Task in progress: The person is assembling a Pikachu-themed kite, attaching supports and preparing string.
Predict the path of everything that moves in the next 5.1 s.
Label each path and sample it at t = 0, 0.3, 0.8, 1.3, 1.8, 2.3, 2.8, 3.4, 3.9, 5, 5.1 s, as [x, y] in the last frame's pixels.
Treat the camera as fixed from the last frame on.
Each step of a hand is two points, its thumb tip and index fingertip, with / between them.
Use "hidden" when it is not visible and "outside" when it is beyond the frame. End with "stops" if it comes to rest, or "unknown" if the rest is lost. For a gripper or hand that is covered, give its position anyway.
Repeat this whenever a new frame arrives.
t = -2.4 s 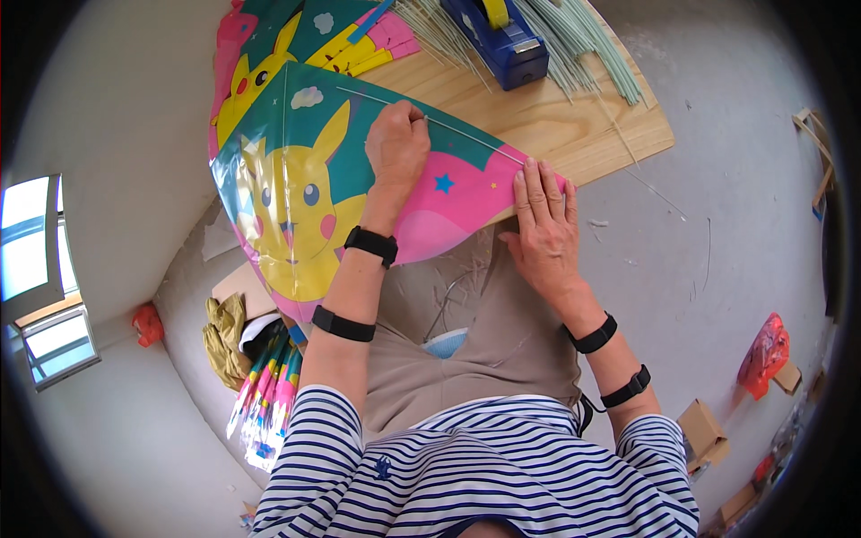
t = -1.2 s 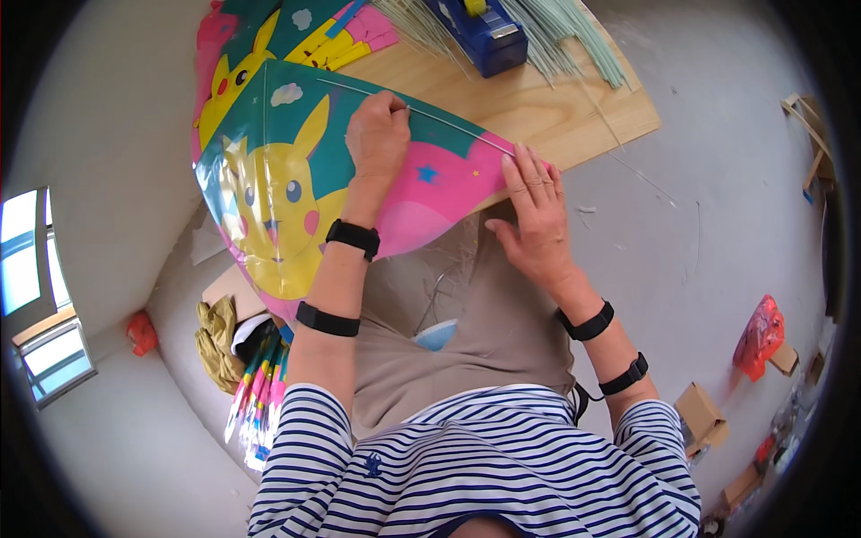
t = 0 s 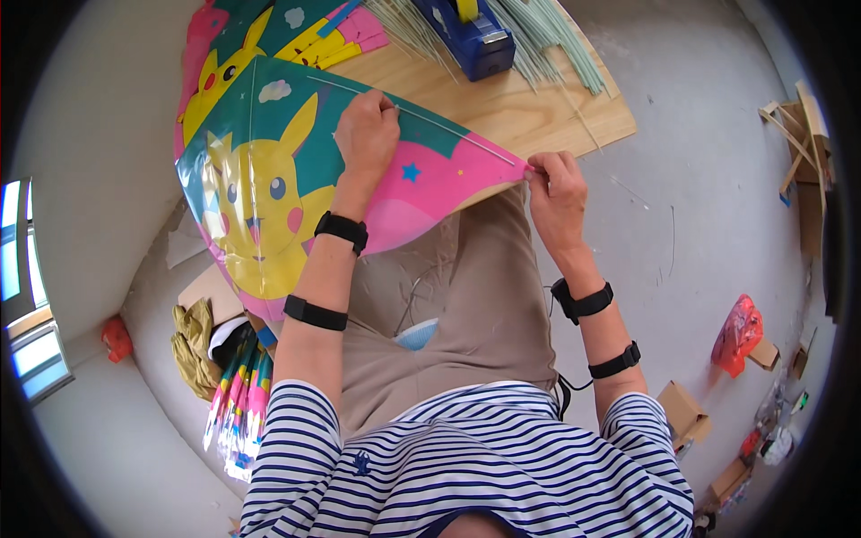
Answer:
right hand: [536, 172]/[535, 166] [536, 173]/[536, 167] [537, 173]/[535, 165] [514, 173]/[520, 166] [515, 173]/[519, 167] [514, 162]/[521, 165] [513, 161]/[520, 164] [519, 160]/[523, 162] stops

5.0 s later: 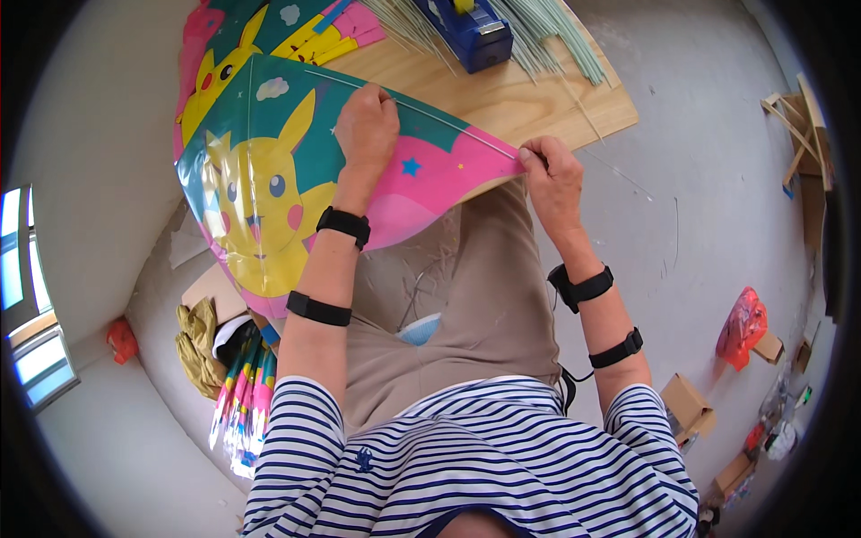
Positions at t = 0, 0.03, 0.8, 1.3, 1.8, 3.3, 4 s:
left hand: [388, 100]/[385, 103] [388, 100]/[385, 103] [388, 100]/[386, 104] [389, 99]/[386, 104] [393, 99]/[385, 102] [375, 109]/[372, 112] [357, 202]/[353, 202]

